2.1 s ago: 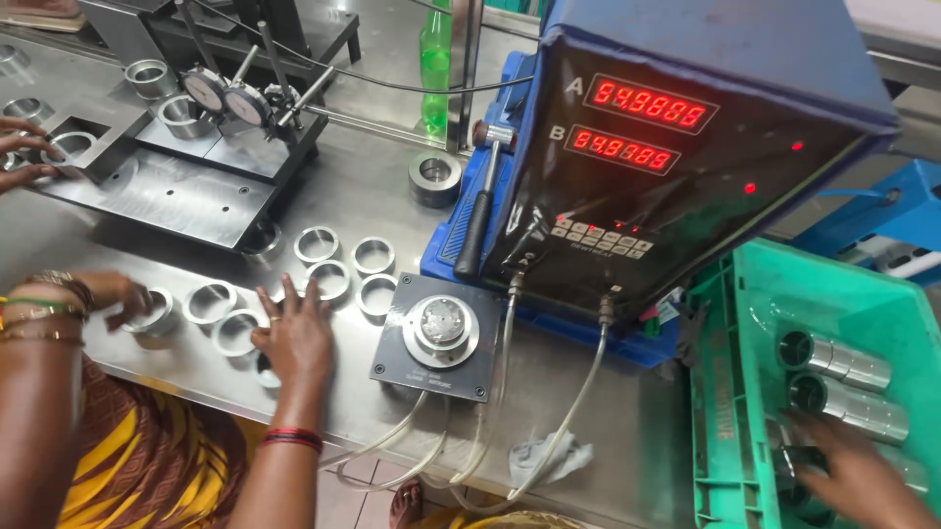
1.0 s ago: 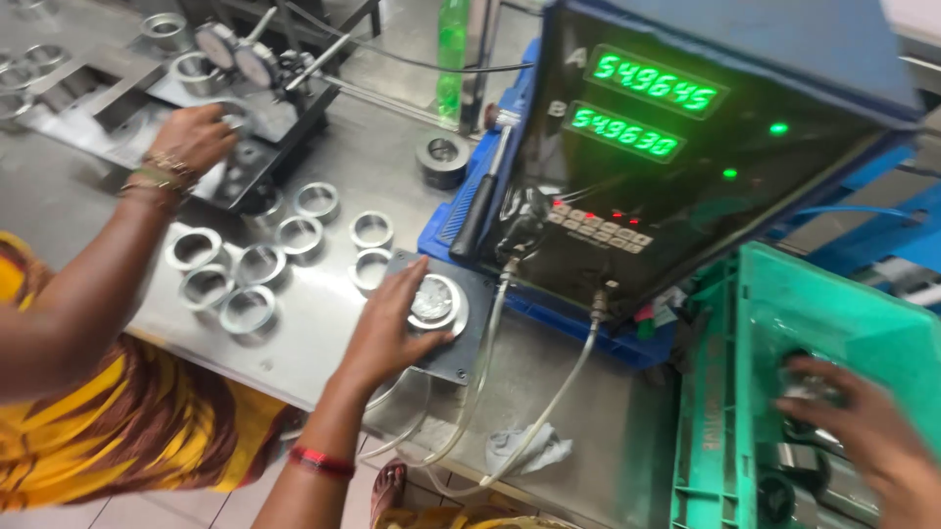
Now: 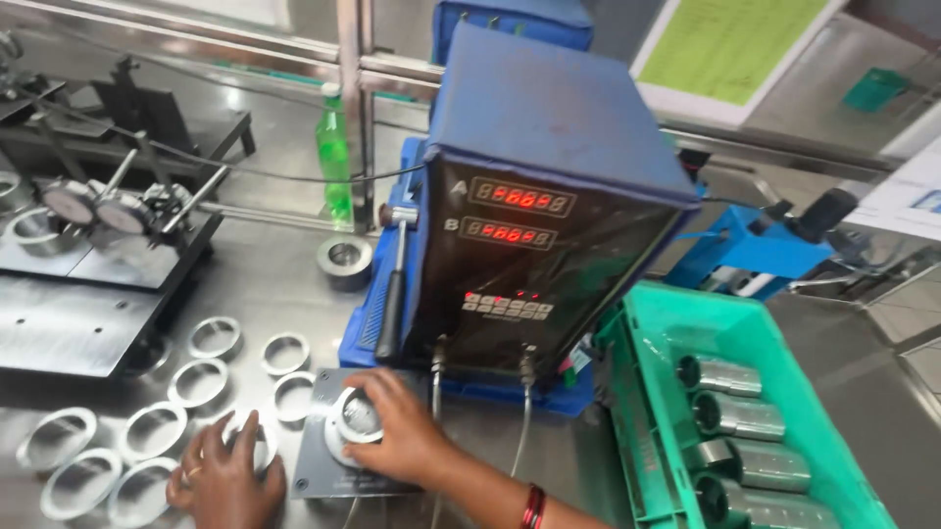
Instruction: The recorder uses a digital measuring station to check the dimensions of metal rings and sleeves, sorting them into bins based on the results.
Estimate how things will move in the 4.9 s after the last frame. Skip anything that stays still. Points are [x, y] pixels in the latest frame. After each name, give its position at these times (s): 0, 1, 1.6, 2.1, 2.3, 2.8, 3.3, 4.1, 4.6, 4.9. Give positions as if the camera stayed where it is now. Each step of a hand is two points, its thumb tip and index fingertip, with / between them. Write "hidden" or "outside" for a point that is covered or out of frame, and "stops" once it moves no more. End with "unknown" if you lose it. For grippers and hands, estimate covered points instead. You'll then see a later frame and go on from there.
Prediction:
shiny metal ring: [247, 441] [234, 391] [218, 391] stops
shiny metal ring: [363, 411] [369, 408] [358, 407] [232, 411] [236, 443] [251, 447] [209, 445] [163, 446] stops
shiny metal ring: hidden hidden [717, 369] [366, 402] [356, 399] [355, 408] [367, 403] [376, 394] [212, 473] [219, 489]
shiny metal ring: hidden hidden hidden hidden hidden hidden hidden [637, 386] [357, 403] [349, 411]
left hand: [284, 461]/[251, 414] [256, 403]/[248, 370] [377, 444]/[338, 370] [280, 428]/[217, 380] [274, 451]/[219, 409] [286, 453]/[238, 418] [247, 452]/[184, 399] [394, 434]/[357, 358] [254, 478]/[177, 446] [262, 496]/[198, 462]
right hand: [347, 452]/[348, 383] [723, 466]/[697, 420] [728, 386]/[705, 355] [346, 468]/[322, 395] [341, 445]/[317, 379] [343, 461]/[353, 388] [707, 454]/[694, 416] [638, 427]/[609, 353] [346, 446]/[342, 377] [344, 446]/[342, 372]

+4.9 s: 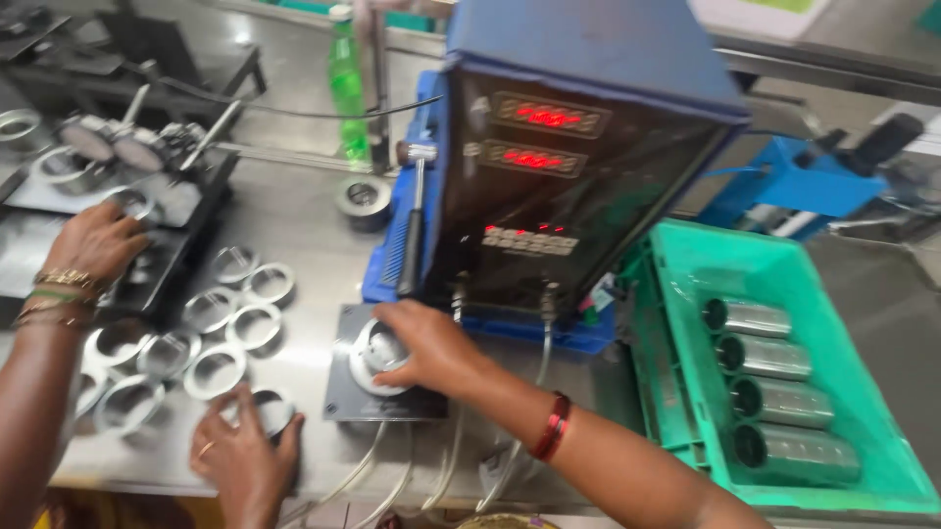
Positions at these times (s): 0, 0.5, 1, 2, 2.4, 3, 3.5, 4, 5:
shiny metal ring: [265, 413] [246, 376] [230, 379] stops
shiny metal ring: [385, 347] [397, 352] [401, 349] [399, 344] [399, 339] [396, 313] [437, 348] [398, 341] [401, 338]
left hand: [304, 422]/[245, 387] [281, 387]/[231, 351] [347, 350]/[343, 331] [393, 347]/[380, 351] [399, 341]/[387, 344] [391, 331]/[379, 319] [424, 354]/[430, 305] [360, 367]/[349, 345] [354, 366]/[353, 334]
right hand: [381, 380]/[379, 310] [396, 398]/[387, 330] [391, 399]/[400, 322] [403, 345]/[418, 328] [413, 341]/[417, 333] [414, 330]/[412, 313] [458, 332]/[421, 325] [382, 391]/[382, 327] [399, 386]/[409, 306]

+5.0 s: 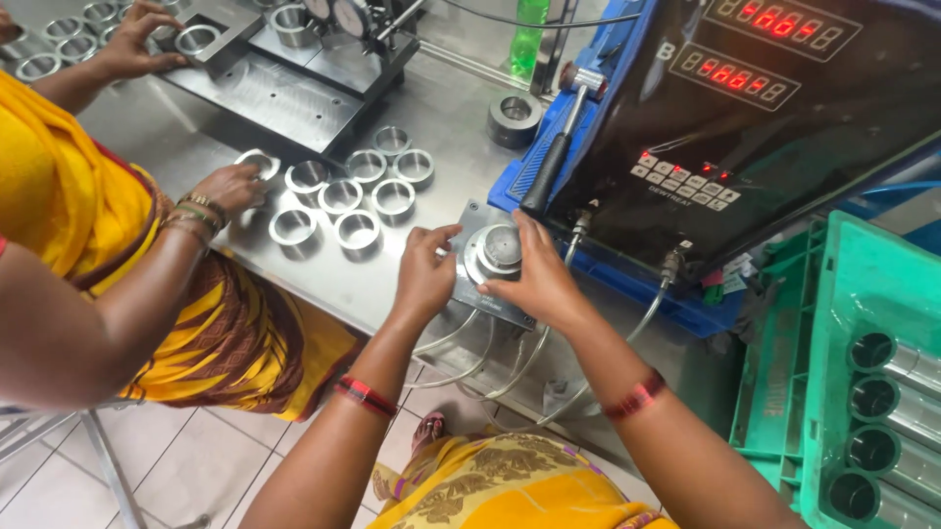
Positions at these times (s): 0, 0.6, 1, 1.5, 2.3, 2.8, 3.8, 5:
shiny metal ring: [501, 247] [514, 266] [514, 266] [509, 266] [431, 222] [396, 280] [392, 221] [392, 218]
shiny metal ring: hidden hidden hidden [939, 479] [502, 258] [500, 255] [501, 268] [505, 275]
left hand: [454, 258]/[460, 231] [417, 302]/[431, 272] [470, 295]/[482, 260] [532, 296]/[503, 235] [455, 254]/[408, 173] [421, 296]/[397, 247] [423, 252]/[401, 215] [524, 314]/[503, 241]
right hand: [489, 284]/[519, 217] [889, 503]/[869, 479] [883, 508]/[872, 499] outside [489, 292]/[496, 228] [490, 282]/[501, 221] [476, 296]/[502, 244] [899, 422]/[881, 379]

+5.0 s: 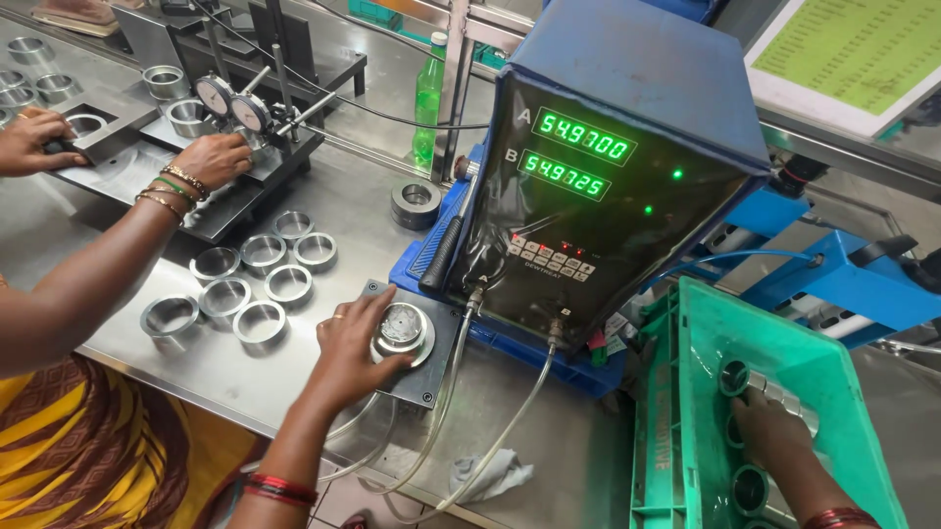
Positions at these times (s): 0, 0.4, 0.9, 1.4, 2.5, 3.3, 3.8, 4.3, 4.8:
shiny metal ring: [398, 326] [400, 316] [270, 282] [279, 331] [234, 269] stops
shiny metal ring: hidden [744, 386] [386, 310] [387, 301] [413, 317] [308, 299] [292, 338] [258, 300] [252, 299]
left hand: [412, 364]/[390, 292] [415, 355]/[395, 282] [323, 314]/[277, 254] [311, 362]/[276, 313] [411, 352]/[406, 281] [338, 322]/[294, 262] [311, 356]/[279, 308] [296, 303]/[265, 260] [420, 344]/[388, 275]
right hand: [754, 440]/[736, 402] [716, 411]/[739, 363] [381, 350]/[388, 285] [397, 345]/[406, 273] [748, 433]/[737, 409] [377, 338]/[392, 282] [421, 345]/[440, 288] [749, 431]/[745, 374] [735, 393]/[759, 361]

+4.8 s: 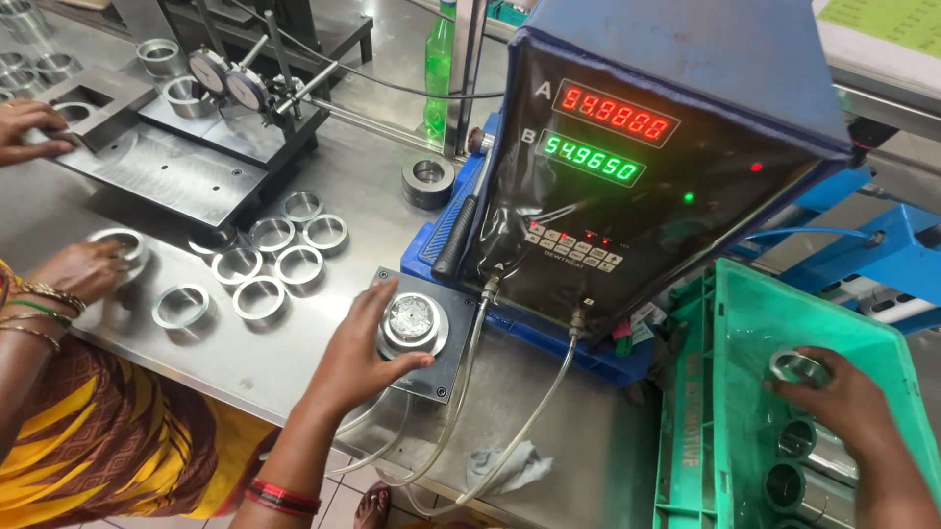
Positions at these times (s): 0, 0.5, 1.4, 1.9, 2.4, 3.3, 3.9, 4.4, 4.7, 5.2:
shiny metal ring: [410, 319] [411, 321] [409, 289] [312, 353] [302, 341] [300, 350] stops
shiny metal ring: [800, 372] [653, 394] [476, 336] [414, 311] [407, 308] [399, 314] [413, 321] [413, 321] [413, 321] [395, 281]
grey wiping cloth: [507, 467] [507, 467] [507, 467] [507, 467] [507, 467] [507, 467] [507, 467] [507, 467] [562, 461] [479, 294]
left hand: [426, 349]/[390, 275] [421, 362]/[397, 274] [413, 332]/[394, 250] [334, 368]/[296, 318] [326, 328]/[312, 300] [353, 312]/[365, 288] [358, 320]/[350, 297] [405, 349]/[383, 287] [347, 326]/[313, 284] [409, 322]/[367, 239]
right hand: [773, 391]/[800, 355] [632, 429]/[632, 350] [442, 375]/[451, 314] [379, 336]/[401, 280] [378, 332]/[399, 275] [371, 345]/[397, 288] [520, 478]/[528, 424] [579, 485]/[569, 428] [559, 489]/[543, 449] [504, 340]/[483, 299]

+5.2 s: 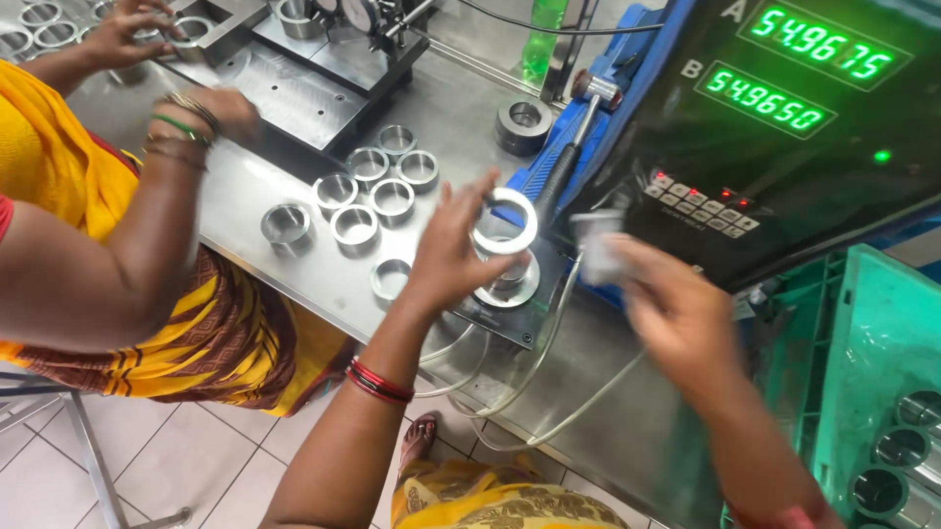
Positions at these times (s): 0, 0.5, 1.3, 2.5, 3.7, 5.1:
shiny metal ring: [503, 222] [417, 238] [402, 228] hidden hidden hidden
grey wiping cloth: [600, 245] [515, 246] [520, 306] [668, 412] stops
left hand: [523, 264]/[493, 172] [437, 254]/[406, 197] [412, 242]/[399, 201] [411, 257]/[406, 237] [415, 250]/[416, 223] [550, 293]/[507, 213]
right hand: [630, 297]/[615, 250] [478, 250]/[528, 241] [539, 307]/[524, 293] [835, 459]/[818, 412] [505, 290]/[516, 221] [922, 470]/[919, 424]

